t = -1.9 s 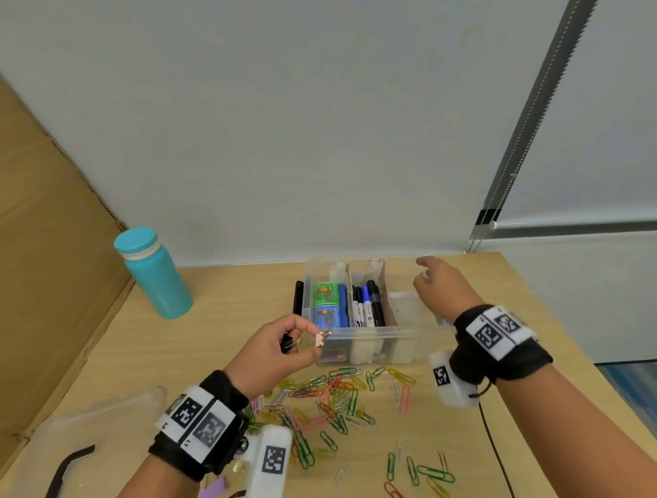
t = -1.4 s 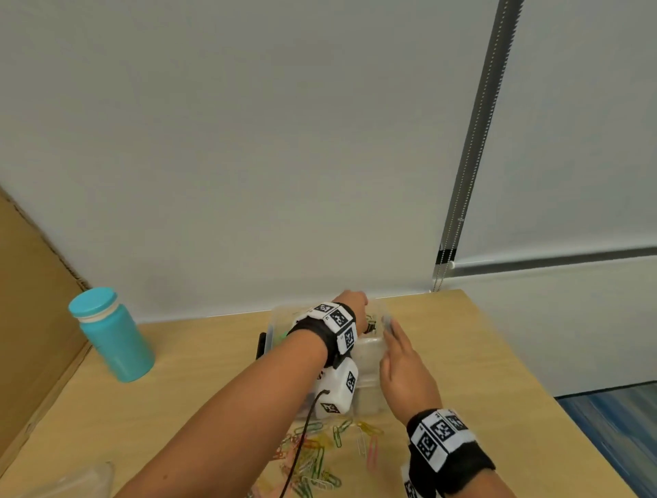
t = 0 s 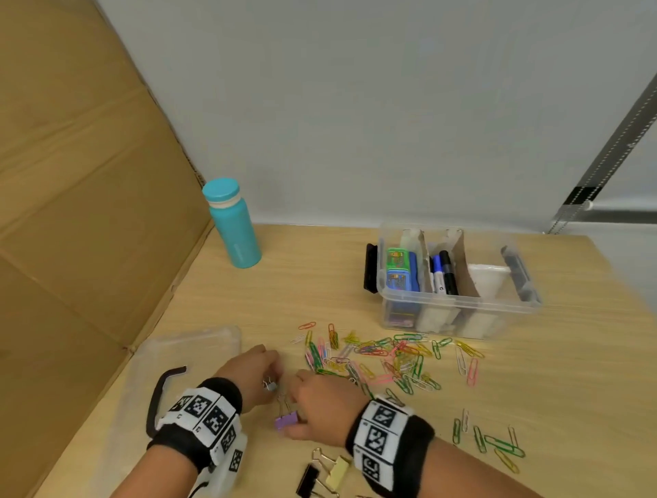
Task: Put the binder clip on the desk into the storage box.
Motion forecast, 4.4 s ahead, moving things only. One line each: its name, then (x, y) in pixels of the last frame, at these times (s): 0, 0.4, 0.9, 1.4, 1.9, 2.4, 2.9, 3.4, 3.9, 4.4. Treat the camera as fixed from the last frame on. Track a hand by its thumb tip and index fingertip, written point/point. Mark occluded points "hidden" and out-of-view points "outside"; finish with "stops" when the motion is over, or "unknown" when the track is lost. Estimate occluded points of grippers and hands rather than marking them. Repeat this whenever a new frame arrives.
purple binder clip: (286, 420) (311, 388) hidden hidden hidden hidden hidden hidden hidden hidden
small yellow binder clip: (316, 402) (316, 402) (316, 402) (316, 396) (336, 347) (352, 347) hidden hidden hidden hidden
large yellow binder clip: (336, 472) (336, 472) (336, 472) (352, 443) (484, 247) hidden hidden hidden hidden hidden
black binder clip: (308, 480) (308, 480) (308, 480) (308, 480) (308, 480) (308, 480) (308, 480) (308, 480) (308, 480) (319, 463)
left hand: (276, 391)/(282, 375) (276, 380)/(282, 372) (307, 389)/(313, 386) (315, 402)/(319, 388) (334, 356)/(333, 342) (351, 357)/(351, 342) (489, 252)/(475, 234) (473, 252)/(490, 238) (342, 424)/(346, 410) (325, 481)/(333, 456)
right hand: (284, 426)/(297, 392) (300, 397)/(309, 393) (327, 452)/(339, 431) (348, 462)/(352, 428) (473, 251)/(491, 253) (501, 252)/(502, 237) (516, 291)/(526, 262) (516, 290)/(531, 266) (460, 334)/(453, 300) outside/(386, 485)

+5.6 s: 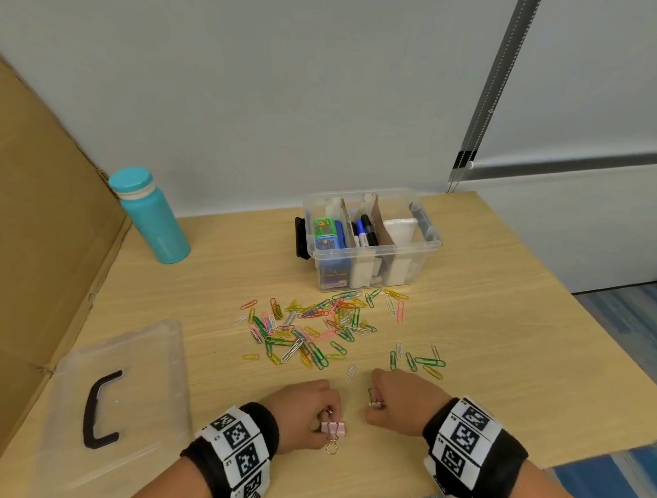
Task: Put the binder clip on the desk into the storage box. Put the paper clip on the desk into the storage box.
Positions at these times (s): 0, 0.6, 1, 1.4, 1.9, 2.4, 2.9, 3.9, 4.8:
pink binder clip: (333, 428) (315, 336) (314, 322) (335, 259) hidden hidden hidden hidden hidden
small cream binder clip: (376, 404) (407, 228) hidden hidden hidden hidden hidden hidden hidden
bunch of colored paper clips: (313, 327) (313, 327) (313, 327) (313, 327) (313, 327) (313, 327) (313, 327) (313, 327) (324, 336)
left hand: (331, 433)/(339, 418) (318, 342)/(317, 333) (320, 329)/(315, 321) (340, 267)/(339, 257) (397, 206)/(391, 194) (404, 201)/(406, 185) (275, 299)/(270, 274) (248, 320)/(255, 294) (259, 352)/(263, 339)
right hand: (365, 407)/(377, 393) (404, 226)/(405, 234) (406, 195)/(400, 204) (418, 231)/(422, 205) (421, 228)/(422, 204) (417, 230)/(424, 205) (404, 285)/(448, 258) (391, 311)/(395, 284) (370, 319)/(355, 304)

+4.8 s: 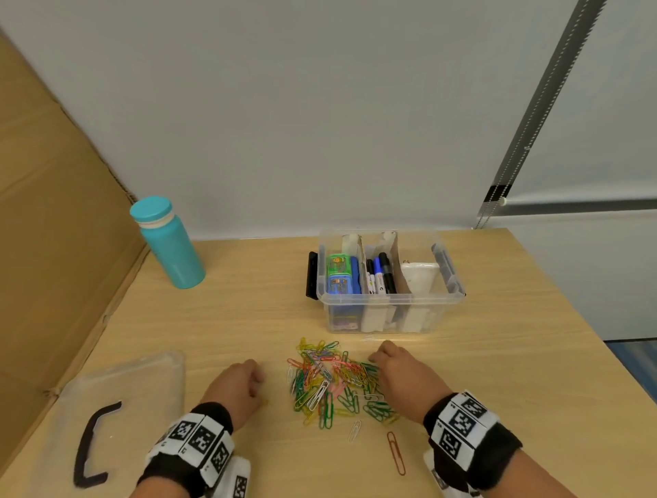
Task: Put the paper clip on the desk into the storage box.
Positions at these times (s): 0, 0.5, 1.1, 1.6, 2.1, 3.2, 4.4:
bunch of colored paper clips: (331, 382) (333, 382) (339, 386) (334, 382) (325, 362) (370, 316) hidden
bunch of green and yellow paper clips: hidden hidden hidden (360, 378) (413, 316) hidden hidden
left hand: (260, 396)/(264, 382) (300, 355)/(306, 327) (325, 417)/(318, 350) (318, 377)/(327, 362) (328, 363)/(331, 343) (381, 327)/(385, 303) (355, 291)/(371, 282)
right hand: (380, 371)/(366, 351) (375, 368)/(360, 334) (373, 449)/(373, 361) (378, 381)/(365, 368) (403, 317)/(398, 316) (434, 306)/(450, 272) (423, 334)/(468, 286)

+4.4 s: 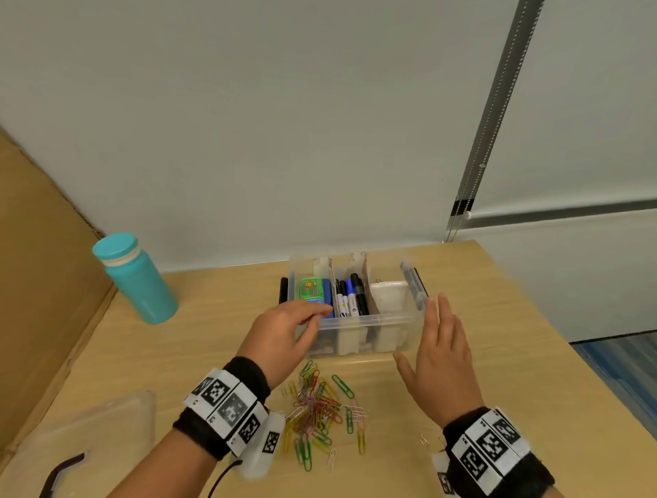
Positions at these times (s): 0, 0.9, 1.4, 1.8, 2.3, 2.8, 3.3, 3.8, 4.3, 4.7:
bunch of red and yellow paper clips: hidden (325, 404) (344, 401) (377, 332) (378, 296) hidden hidden hidden hidden hidden
bunch of pink paper clips: (316, 411) (305, 407) (305, 412) (307, 386) (302, 386) (343, 341) (398, 305) hidden hidden hidden
bunch of white paper clips: hidden hidden hidden (293, 421) (293, 421) (293, 421) (293, 421) (293, 421) (292, 423) (312, 415)
left hand: (319, 318)/(335, 307) (311, 421)/(311, 390) (306, 407)/(313, 401) (300, 392)/(306, 379) (297, 392)/(303, 383) (334, 348)/(342, 334) (382, 294)/(384, 294) (345, 322)/(350, 315) (296, 460)/(282, 390) (316, 425)/(315, 399)
right hand: (393, 354)/(432, 303) (316, 429)/(329, 393) (350, 405)/(333, 401) (377, 342)/(367, 334) (392, 296)/(389, 295) (410, 321)/(410, 301) (406, 334)/(411, 300) (395, 349)/(395, 314) (311, 432)/(300, 383) (338, 408)/(326, 397)

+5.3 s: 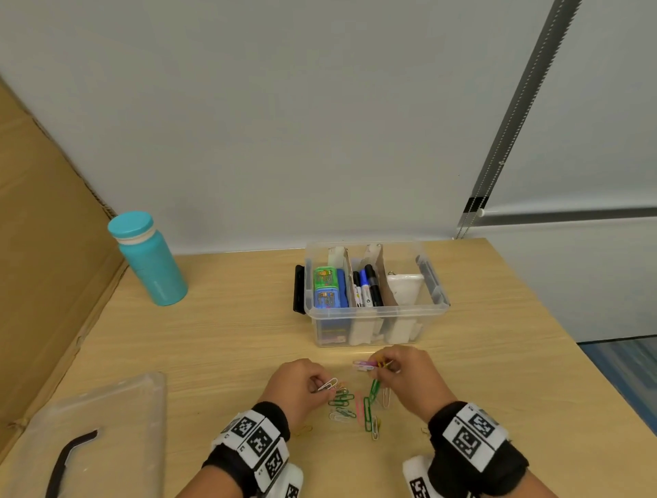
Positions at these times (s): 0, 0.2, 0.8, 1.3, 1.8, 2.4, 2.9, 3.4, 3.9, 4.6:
bunch of purple, yellow and green paper clips: (374, 369) (388, 339) (408, 287) hidden hidden hidden hidden hidden hidden hidden
bunch of white paper clips: (326, 385) (328, 373) (327, 372) (339, 361) (422, 282) hidden hidden hidden hidden hidden
bunch of green paper clips: (342, 402) (342, 402) (342, 402) (342, 402) (342, 402) (342, 402) (340, 402) (343, 401) (318, 361) hidden
left hand: (336, 393)/(338, 391) (337, 380)/(338, 375) (338, 380)/(338, 373) (353, 364)/(354, 359) (424, 285)/(418, 279) (395, 318)/(404, 317) (346, 430)/(348, 382) (346, 400)/(350, 393) (318, 364)/(331, 365) (320, 410)/(306, 401)
right hand: (373, 371)/(367, 367) (386, 341)/(381, 335) (408, 286)/(408, 289) (433, 299)/(429, 285) (437, 323)/(432, 293) (442, 332)/(446, 299) (428, 428)/(430, 425) (413, 410)/(403, 401) (379, 386)/(389, 389) (378, 380)/(389, 392)

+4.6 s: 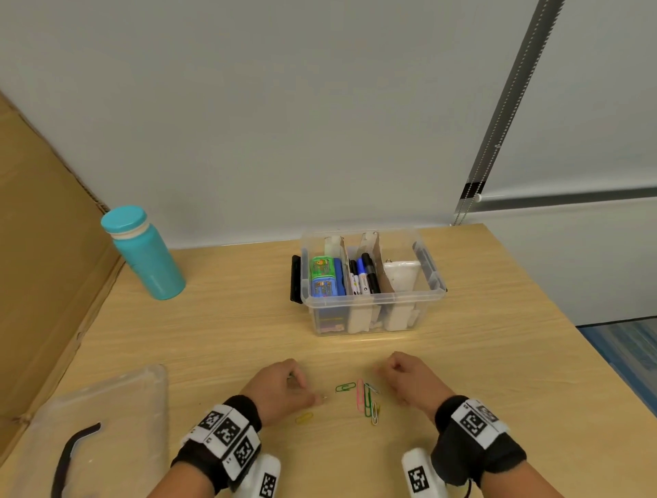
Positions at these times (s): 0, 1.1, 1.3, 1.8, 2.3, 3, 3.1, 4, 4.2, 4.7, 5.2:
bunch of green paper clips: hidden (301, 372) (310, 370) (309, 365) (308, 359) hidden hidden (285, 362) (284, 361) (280, 363) hidden
bunch of green, white and yellow paper clips: (371, 404) (371, 404) (402, 415) (391, 412) (410, 377) hidden hidden hidden hidden hidden hidden
green paper clip: (345, 387) (345, 387) (345, 387) (345, 387) (345, 387) (349, 386) (347, 387) (303, 354) (301, 354) (297, 356) hidden
pink paper clip: (359, 395) (359, 395) (359, 395) (359, 395) (359, 395) (362, 381) (360, 381) (402, 267) hidden hidden hidden
left hand: (319, 396)/(305, 388) (304, 358)/(311, 353) (329, 369)/(323, 379) (328, 391)/(325, 390) (319, 347)/(330, 338) (346, 383)/(341, 376) (345, 385)/(338, 381) (300, 358)/(297, 363) (300, 357)/(297, 362) (297, 358)/(294, 365) (397, 274)/(395, 264)
right hand: (376, 367)/(387, 377) (388, 382)/(383, 394) (386, 430)/(388, 416) (378, 414)/(384, 408) (393, 350)/(386, 365) (353, 372)/(372, 384) (350, 378)/(375, 390) (411, 267)/(412, 267) (401, 276)/(401, 271) (415, 264)/(410, 256) (429, 287)/(425, 261)

